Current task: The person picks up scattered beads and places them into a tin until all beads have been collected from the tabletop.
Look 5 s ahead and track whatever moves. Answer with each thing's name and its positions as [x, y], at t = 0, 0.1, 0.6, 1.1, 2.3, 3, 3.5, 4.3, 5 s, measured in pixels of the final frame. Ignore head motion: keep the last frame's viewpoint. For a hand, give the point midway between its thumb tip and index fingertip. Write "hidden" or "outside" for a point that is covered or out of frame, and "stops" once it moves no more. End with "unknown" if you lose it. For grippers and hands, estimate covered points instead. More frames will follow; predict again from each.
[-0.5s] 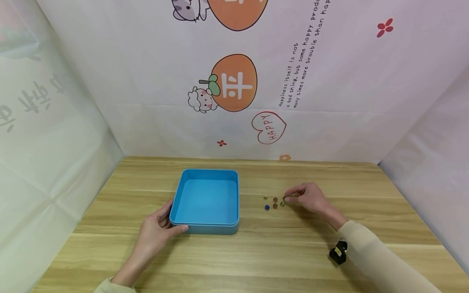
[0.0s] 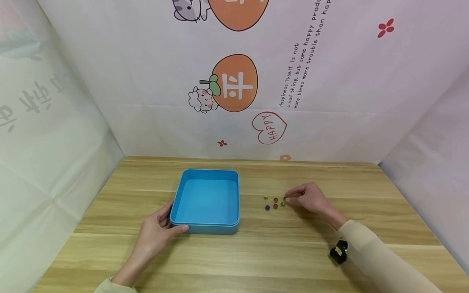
dark amber glass bead: [285, 199] [285, 199] [284, 199] [284, 198] [280, 193] [275, 186] [266, 180] [248, 175] [230, 174]
right hand: [290, 199] [290, 199] [290, 199] [290, 200] [286, 194] [280, 186] [272, 182] [254, 176] [234, 175]

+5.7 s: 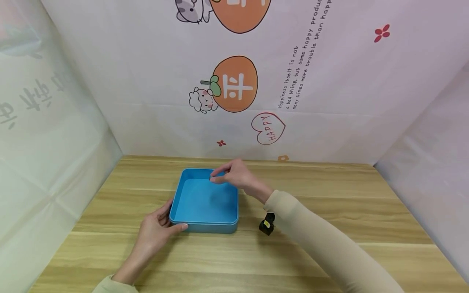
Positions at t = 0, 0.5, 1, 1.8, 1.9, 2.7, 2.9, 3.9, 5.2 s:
dark amber glass bead: [211, 177] [201, 182] [199, 186] [200, 190] [209, 200] stops
right hand: [215, 179] [207, 183] [204, 186] [204, 185] [204, 184] [251, 178] [266, 183] [288, 195] [287, 200]

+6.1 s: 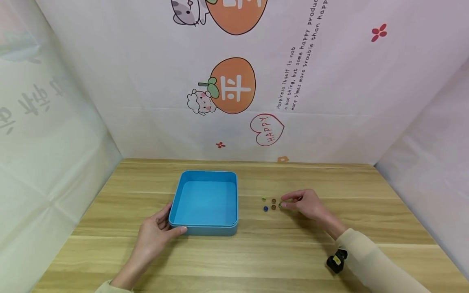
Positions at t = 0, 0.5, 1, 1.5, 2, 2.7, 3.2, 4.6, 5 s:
green glass bead: [281, 205] [281, 205] [281, 205] [280, 205] [280, 205] [279, 204] [276, 198] [253, 182] [247, 180]
right hand: [286, 203] [286, 204] [286, 204] [285, 205] [286, 205] [284, 204] [281, 199] [259, 183] [253, 181]

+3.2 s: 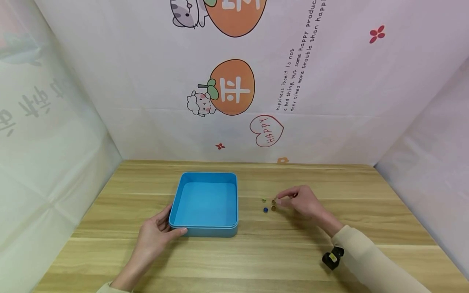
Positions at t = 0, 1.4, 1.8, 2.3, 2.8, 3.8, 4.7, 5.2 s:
green glass bead: [276, 199] [252, 183] [246, 182] [239, 180] [228, 177] [212, 179] [198, 185] [197, 188]
right hand: [281, 200] [258, 184] [252, 182] [244, 180] [234, 178] [217, 180] [204, 187] [204, 188]

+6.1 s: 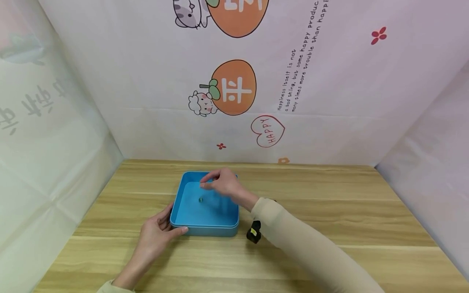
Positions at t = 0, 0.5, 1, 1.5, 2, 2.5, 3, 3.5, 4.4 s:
right hand: [205, 184] [224, 173] [249, 177] [267, 185] [279, 194] [284, 198] [284, 199] [283, 199] [281, 197]

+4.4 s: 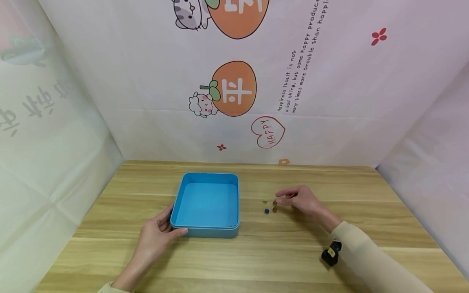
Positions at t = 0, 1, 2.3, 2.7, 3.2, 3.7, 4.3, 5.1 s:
brown glass bead: [275, 203] [275, 203] [274, 203] [275, 201] [275, 197] [273, 193] [266, 186] [249, 176]
right hand: [281, 198] [280, 201] [279, 204] [280, 201] [281, 197] [279, 193] [272, 186] [255, 177]

